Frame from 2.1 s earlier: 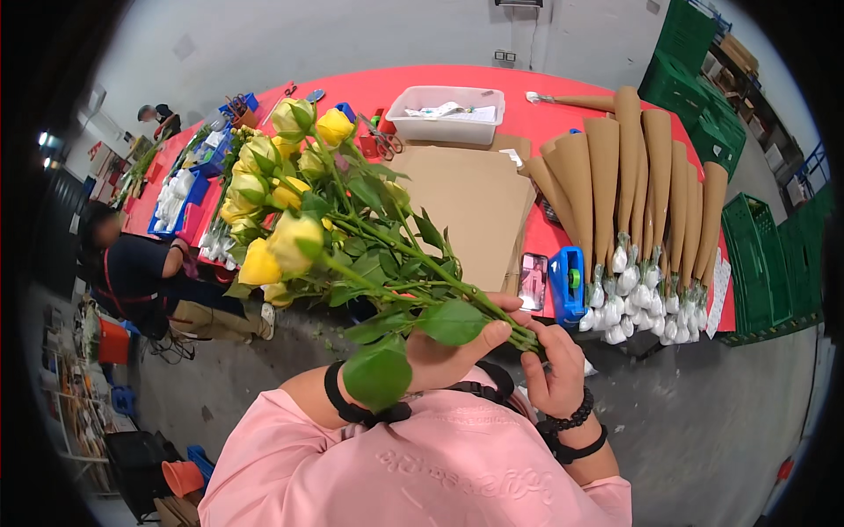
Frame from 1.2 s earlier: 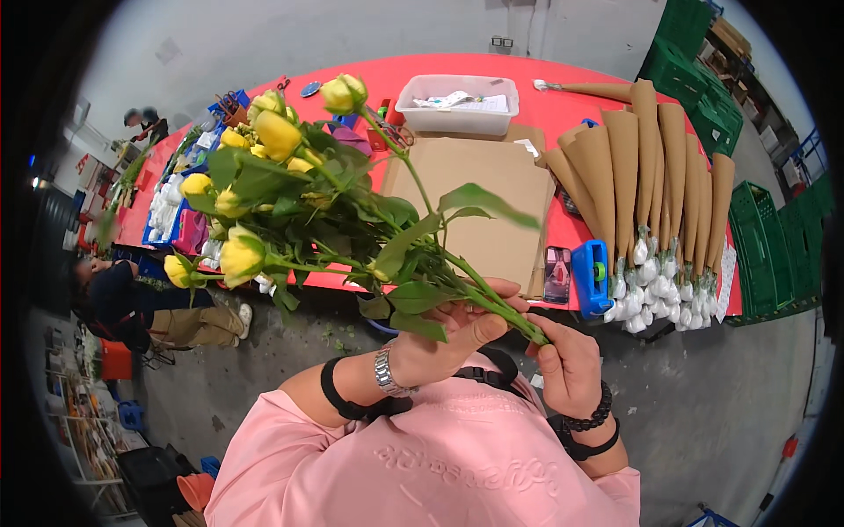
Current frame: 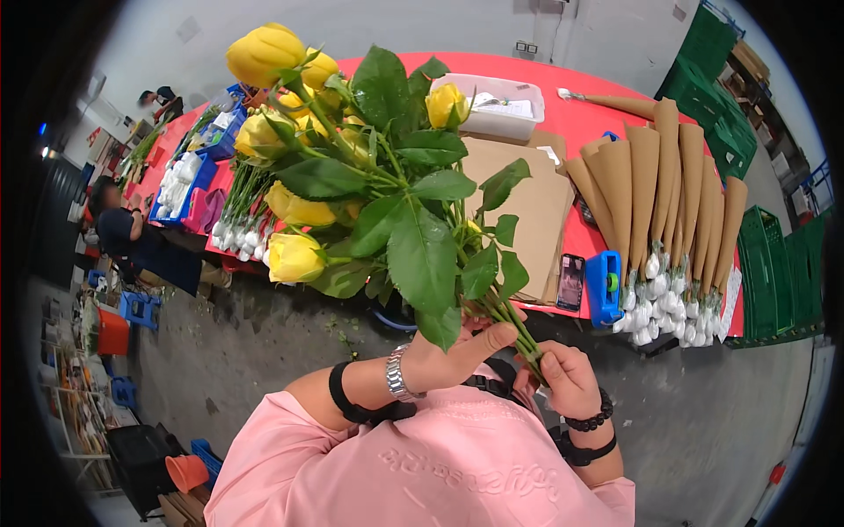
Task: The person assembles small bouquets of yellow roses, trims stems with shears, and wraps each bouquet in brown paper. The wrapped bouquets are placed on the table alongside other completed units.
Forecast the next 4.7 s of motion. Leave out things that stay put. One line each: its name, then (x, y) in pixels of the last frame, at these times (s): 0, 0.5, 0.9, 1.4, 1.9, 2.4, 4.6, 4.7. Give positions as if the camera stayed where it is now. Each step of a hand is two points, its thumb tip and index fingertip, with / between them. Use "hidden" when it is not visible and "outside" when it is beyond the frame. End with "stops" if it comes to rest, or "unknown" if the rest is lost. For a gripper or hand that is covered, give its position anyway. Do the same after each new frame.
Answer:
yellow rose bouquet: (389, 204) (391, 221) (390, 238) (392, 261) (388, 251) (414, 238) (527, 208) (525, 206)
left hand: (510, 333)/(516, 311) (506, 324)/(519, 310) (516, 327)/(525, 312) (521, 346)/(535, 327) (523, 338)/(533, 322) (525, 342)/(535, 318) (544, 331)/(543, 314) (532, 326)/(532, 312)
right hand: (544, 354)/(519, 361) (539, 349)/(521, 347) (540, 346)/(531, 328) (536, 355)/(541, 332) (540, 353)/(541, 333) (546, 352)/(538, 345) (569, 319)/(565, 305) (569, 311)/(565, 298)

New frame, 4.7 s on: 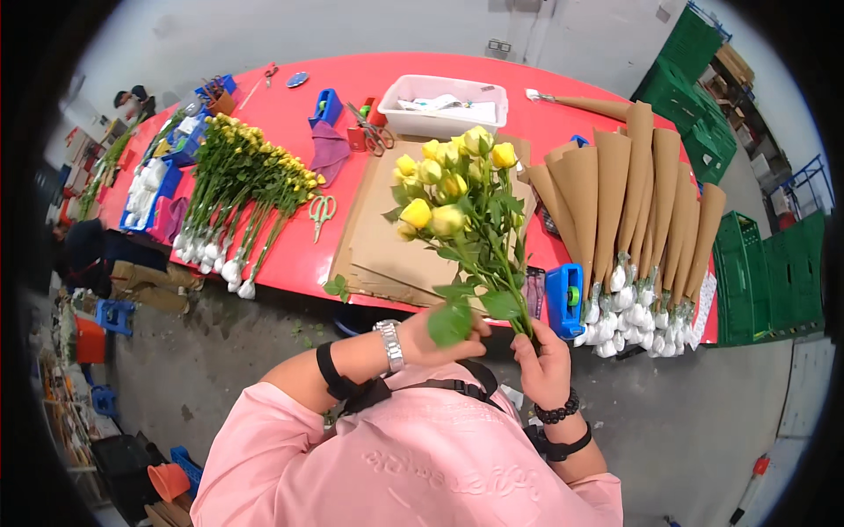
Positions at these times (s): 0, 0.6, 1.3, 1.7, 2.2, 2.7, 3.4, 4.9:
yellow rose bouquet: (472, 227) (497, 219) (457, 199) (414, 239) (415, 218) (447, 231) (434, 243) (444, 226)
brown wrapping paper sheet: (409, 250) (409, 250) (333, 154) (322, 139) (363, 78) (470, 82) (443, 111) (522, 113)
left hand: (479, 352)/(481, 337) (423, 295)/(436, 281) (431, 281)/(428, 279) (413, 261)/(413, 253) (422, 224)/(423, 220) (420, 228)/(428, 205) (416, 257)/(416, 236) (435, 228)/(433, 204)
right hand: (517, 340)/(515, 325) (514, 294)/(517, 282) (495, 243)/(497, 232) (463, 255)/(462, 248) (532, 223)/(534, 225) (450, 258)/(465, 232) (446, 263)/(456, 238) (460, 214)/(478, 205)

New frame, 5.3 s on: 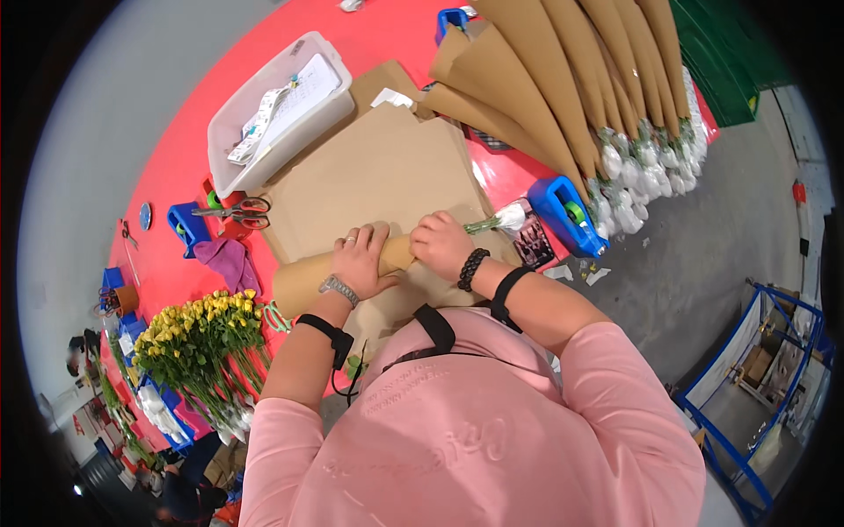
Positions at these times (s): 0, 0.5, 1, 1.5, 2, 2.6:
yellow rose bouquet: (398, 250) (405, 269) (476, 290) (538, 302) (574, 289) (596, 327)
brown wrapping paper sheet: (382, 257) (391, 280) (469, 303) (530, 318) (567, 301) (591, 333)
left hand: (392, 270)/(381, 230) (397, 297)/(379, 264) (476, 325)/(446, 296) (538, 339)/(506, 313) (566, 324)/(542, 298) (584, 353)/(579, 320)
right hand: (419, 253)/(417, 251) (567, 218)/(571, 213) (599, 248)/(603, 238) (608, 243)/(606, 243) (585, 299)/(596, 277) (609, 326)/(611, 311)

